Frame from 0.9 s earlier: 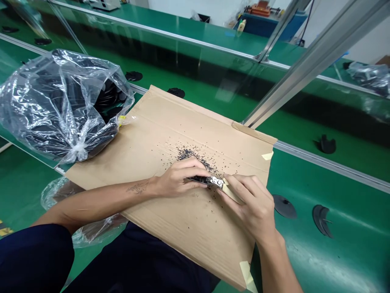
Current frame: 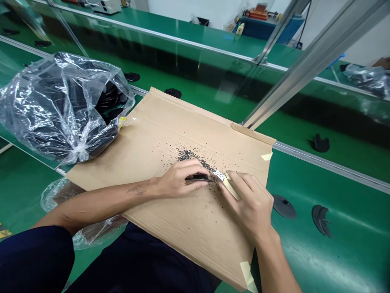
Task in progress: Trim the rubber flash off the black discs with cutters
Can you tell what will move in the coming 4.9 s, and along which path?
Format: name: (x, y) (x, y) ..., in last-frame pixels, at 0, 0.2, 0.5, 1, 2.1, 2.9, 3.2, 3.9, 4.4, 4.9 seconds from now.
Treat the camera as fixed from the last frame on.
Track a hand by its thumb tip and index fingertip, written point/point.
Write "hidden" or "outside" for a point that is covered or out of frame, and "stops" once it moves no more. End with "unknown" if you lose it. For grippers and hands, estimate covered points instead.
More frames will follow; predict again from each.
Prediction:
cream-handled cutters: (226, 182) (225, 182) (232, 180) (225, 195) (228, 190) (226, 191) (225, 192) (227, 192) (231, 184) (240, 175)
black layered disc assembly: (199, 177) (199, 177) (200, 172) (203, 182) (205, 188) (205, 190) (205, 192) (206, 186) (204, 186) (202, 169)
left hand: (208, 182)/(212, 175) (207, 179)/(216, 169) (205, 171)/(206, 166) (203, 177)/(214, 177) (205, 185)/(210, 183) (205, 187)/(210, 184) (205, 188)/(211, 186) (206, 188)/(211, 183) (204, 191)/(222, 177) (204, 174)/(203, 172)
right hand: (222, 181)/(223, 172) (223, 179)/(224, 169) (219, 181)/(227, 167) (220, 190)/(217, 182) (226, 184)/(223, 178) (224, 186)/(221, 179) (226, 187)/(221, 182) (229, 185)/(222, 181) (233, 179)/(228, 174) (233, 174)/(241, 167)

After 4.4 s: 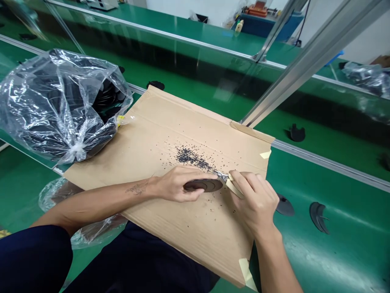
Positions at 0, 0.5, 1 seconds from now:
cream-handled cutters: (230, 182) (239, 173) (244, 174)
black layered disc assembly: (203, 185) (201, 168) (200, 165)
left hand: (203, 189)/(221, 176) (203, 173)/(202, 171) (206, 168)/(197, 175)
right hand: (232, 177)/(227, 172) (232, 172)/(240, 166) (241, 174)/(245, 167)

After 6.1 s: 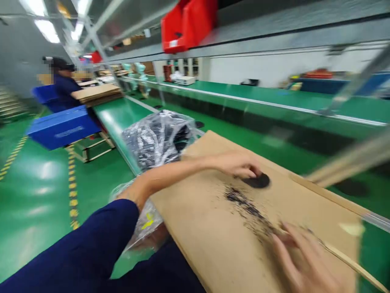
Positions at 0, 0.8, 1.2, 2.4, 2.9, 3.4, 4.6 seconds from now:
black layered disc assembly: (256, 179) (246, 154) (239, 146) stops
black crescent piece with peg: hidden (366, 202) (366, 202) (272, 222) (265, 221) (264, 222) (255, 258)
left hand: (258, 178)/(257, 181) (290, 160)/(284, 159) (359, 183)/(339, 189) (196, 143)/(192, 145) unknown

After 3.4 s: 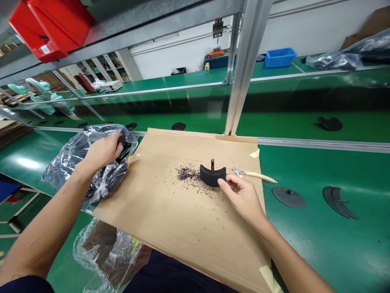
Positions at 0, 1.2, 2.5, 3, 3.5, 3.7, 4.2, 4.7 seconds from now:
black crescent piece with peg: (213, 175) (215, 203) (210, 198) (208, 195) (211, 198) (209, 200) (210, 206) (211, 208)
black oval disc: hidden (190, 179) (196, 183) (195, 183) (199, 190) (195, 189) (195, 195) (197, 198)
right hand: (219, 177)/(227, 190) (208, 188)/(221, 201) (206, 188)/(217, 201) (206, 190)/(216, 201) (206, 193)/(203, 193) (206, 194)/(202, 193) (206, 197)/(202, 195) (205, 198)/(203, 198)

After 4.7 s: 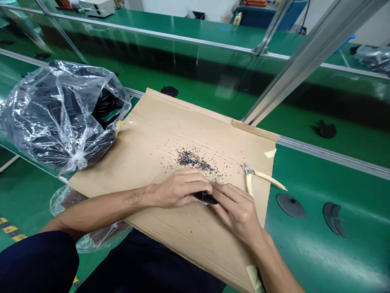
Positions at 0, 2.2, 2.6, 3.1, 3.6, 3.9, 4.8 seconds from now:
cream-handled cutters: (253, 175) (253, 175) (250, 175) (253, 168) (271, 167) (270, 168) (227, 205)
black crescent piece with peg: (207, 198) (204, 180) (199, 175) (200, 180) (204, 180) (204, 179) (195, 209)
black oval disc: (202, 195) (199, 179) (194, 174) (195, 178) (199, 179) (199, 178) (192, 210)
left hand: (208, 195)/(211, 193) (209, 187)/(214, 175) (204, 178)/(208, 167) (204, 179)/(210, 172) (202, 178)/(210, 173) (202, 183)/(211, 174) (206, 204)/(203, 204)
right hand: (210, 197)/(207, 194) (216, 188)/(212, 180) (239, 177)/(253, 164) (250, 171)/(253, 158) (274, 163)/(264, 162) (262, 169)/(257, 164) (211, 201)/(214, 203)

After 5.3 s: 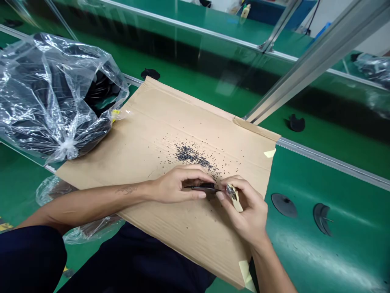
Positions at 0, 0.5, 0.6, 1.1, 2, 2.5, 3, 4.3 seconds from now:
cream-handled cutters: (233, 196) (229, 187) (228, 189) (227, 190) (232, 182) (215, 202) (238, 191) (223, 192)
black crescent piece with peg: (204, 189) (204, 184) (204, 183) (205, 183) (198, 173) (203, 183) (205, 185) (207, 189)
black oval disc: (199, 186) (199, 181) (199, 181) (200, 180) (194, 172) (199, 180) (200, 180) (202, 186)
left hand: (207, 195)/(217, 183) (203, 188)/(212, 178) (203, 187)/(212, 179) (203, 186)/(214, 179) (197, 174)/(204, 167) (198, 178)/(211, 177) (195, 175)/(209, 176) (198, 183)/(210, 181)
right hand: (218, 189)/(220, 186) (226, 184)/(220, 175) (225, 184)/(219, 177) (224, 184)/(219, 181) (225, 178)/(227, 172) (214, 191)/(211, 190) (229, 183)/(227, 178) (228, 182)/(221, 181)

